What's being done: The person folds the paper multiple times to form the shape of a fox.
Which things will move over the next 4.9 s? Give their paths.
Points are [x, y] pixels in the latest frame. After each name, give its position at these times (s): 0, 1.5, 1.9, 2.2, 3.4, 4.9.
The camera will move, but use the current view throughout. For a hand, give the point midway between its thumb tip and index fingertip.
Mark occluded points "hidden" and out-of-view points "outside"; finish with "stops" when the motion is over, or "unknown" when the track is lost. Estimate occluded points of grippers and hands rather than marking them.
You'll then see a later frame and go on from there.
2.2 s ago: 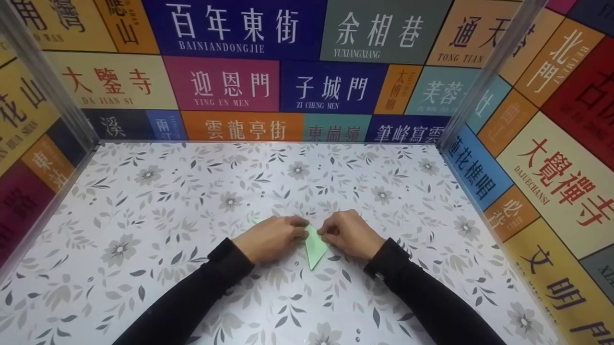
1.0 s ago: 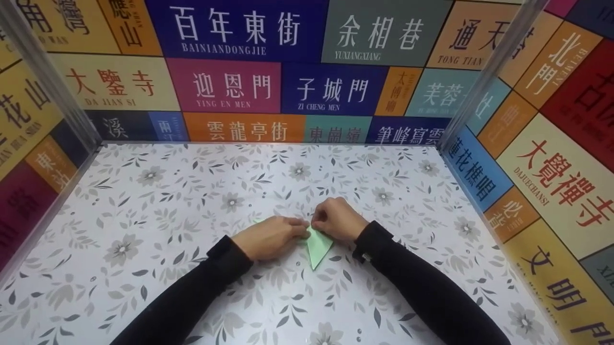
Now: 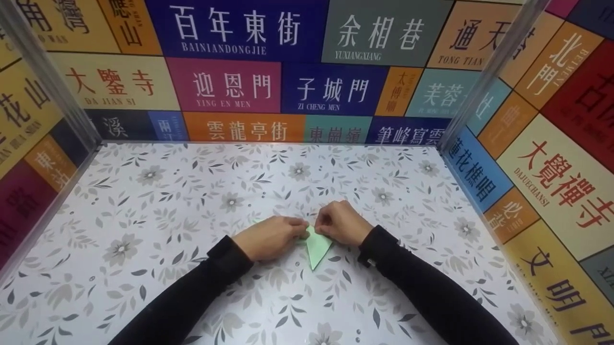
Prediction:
light green folded paper: [316, 245] [316, 245] [316, 245] [316, 246] [314, 246] [302, 236]
left hand: [308, 232] [309, 235] [309, 235] [309, 234] [306, 234] [279, 224]
right hand: [322, 226] [334, 234] [336, 236] [336, 236] [321, 226] [319, 227]

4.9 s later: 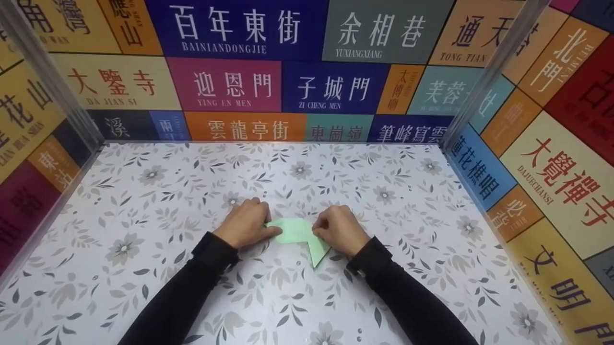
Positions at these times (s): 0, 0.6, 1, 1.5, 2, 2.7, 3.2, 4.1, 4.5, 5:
left hand: [280, 223] [287, 214] [292, 221] [298, 232] [303, 236] [304, 240] [302, 242] [303, 235] stops

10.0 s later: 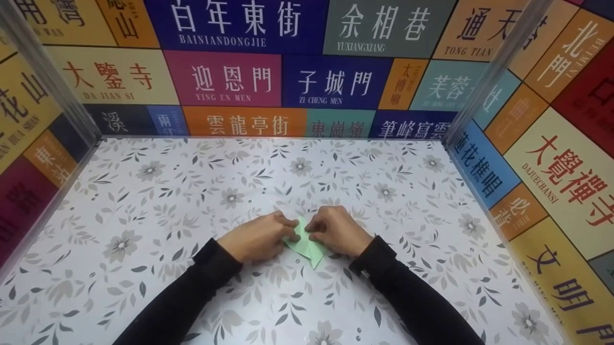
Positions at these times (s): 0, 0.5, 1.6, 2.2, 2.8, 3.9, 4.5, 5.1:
left hand: [296, 237] [296, 239] [301, 225] [304, 213] [304, 217] [288, 234] [294, 229] [300, 229]

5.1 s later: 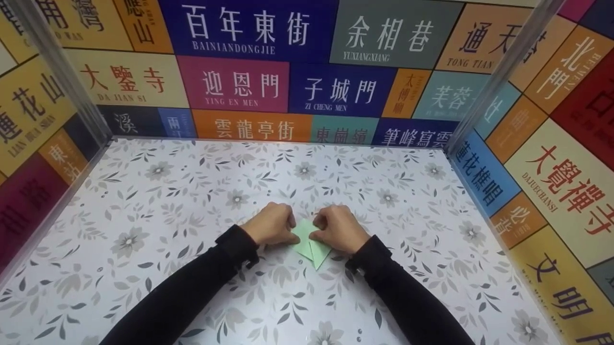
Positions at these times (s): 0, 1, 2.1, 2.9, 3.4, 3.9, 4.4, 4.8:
light green folded paper: [308, 242] [309, 238] [308, 199] [302, 221] stops
left hand: [303, 230] [304, 220] [300, 195] [296, 228] [301, 228] [299, 225] [289, 218] [286, 213]
right hand: [319, 226] [325, 219] [327, 197] [319, 225] [315, 228] [319, 222] [328, 214] [331, 213]

